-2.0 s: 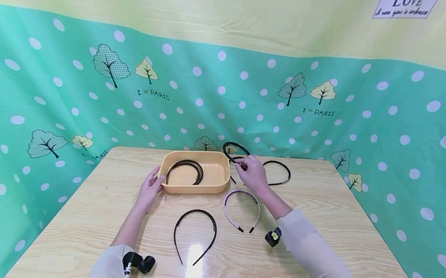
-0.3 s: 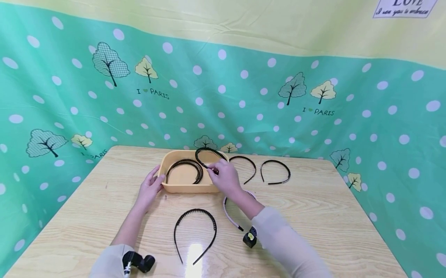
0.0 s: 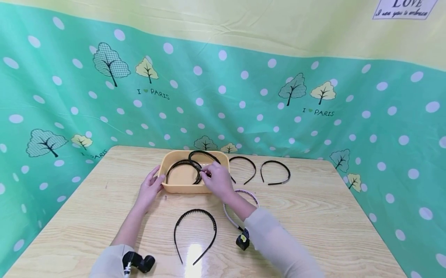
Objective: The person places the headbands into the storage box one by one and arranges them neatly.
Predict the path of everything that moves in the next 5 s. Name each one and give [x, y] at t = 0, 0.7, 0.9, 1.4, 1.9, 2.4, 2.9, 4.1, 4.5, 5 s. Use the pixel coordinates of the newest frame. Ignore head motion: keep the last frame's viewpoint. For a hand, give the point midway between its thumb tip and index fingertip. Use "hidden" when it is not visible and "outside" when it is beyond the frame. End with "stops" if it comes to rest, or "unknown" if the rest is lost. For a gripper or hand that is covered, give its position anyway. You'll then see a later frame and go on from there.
black toothed headband: [203, 161] [194, 165] [192, 166] [188, 167] [187, 168] stops
right hand: [198, 173] [186, 176] [184, 176] [178, 176] [176, 178] [174, 178] [171, 177] [191, 170] [195, 169] [198, 166]

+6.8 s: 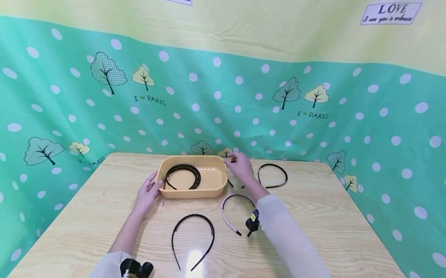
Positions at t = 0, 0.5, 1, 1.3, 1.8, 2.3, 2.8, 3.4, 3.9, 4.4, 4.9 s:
right hand: [223, 158] [231, 159] [239, 159] [246, 160] [260, 163] [274, 167] [284, 174] [285, 179] [286, 181] [282, 181] [279, 183]

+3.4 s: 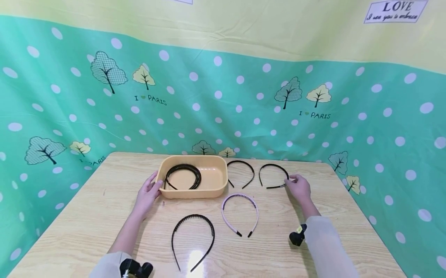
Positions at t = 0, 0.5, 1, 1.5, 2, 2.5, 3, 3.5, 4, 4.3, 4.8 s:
thin black headband: [274, 175] [274, 175] [274, 175] [273, 174] [273, 174] [274, 173] [275, 173] [275, 170] [273, 169] stops
right hand: [287, 180] [287, 181] [284, 181] [280, 183] [278, 185] [277, 186] [278, 184] [279, 180] [278, 179] stops

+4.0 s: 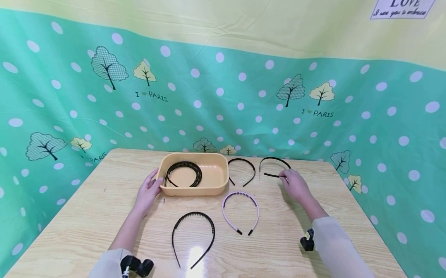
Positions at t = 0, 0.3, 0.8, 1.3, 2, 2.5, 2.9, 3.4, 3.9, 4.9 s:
thin black headband: [275, 168] [274, 167] [272, 166] [272, 164] [268, 162] [266, 162] [261, 161] [254, 159] [248, 159] [240, 158]
right hand: [279, 178] [278, 177] [277, 177] [276, 176] [274, 175] [271, 174] [267, 173] [260, 171] [254, 171] [247, 169]

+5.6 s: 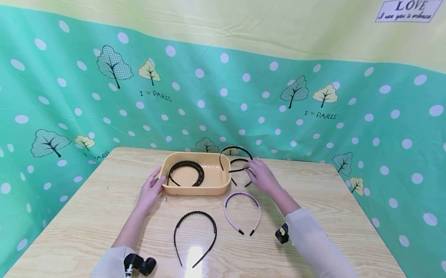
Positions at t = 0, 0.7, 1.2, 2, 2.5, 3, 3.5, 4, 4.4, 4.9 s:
thin black headband: [236, 158] [224, 161] [218, 163] [202, 167] [192, 169] [185, 171] stops
right hand: [242, 170] [231, 172] [224, 174] [209, 177] [198, 179] [192, 179] stops

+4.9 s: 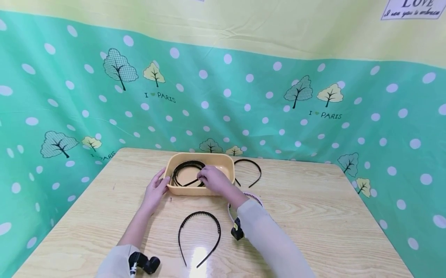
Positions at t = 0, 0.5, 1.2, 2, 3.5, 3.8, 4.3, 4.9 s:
right hand: [195, 180] [196, 179] [196, 183] [195, 179] [217, 160] [226, 158] [242, 157] [257, 160]

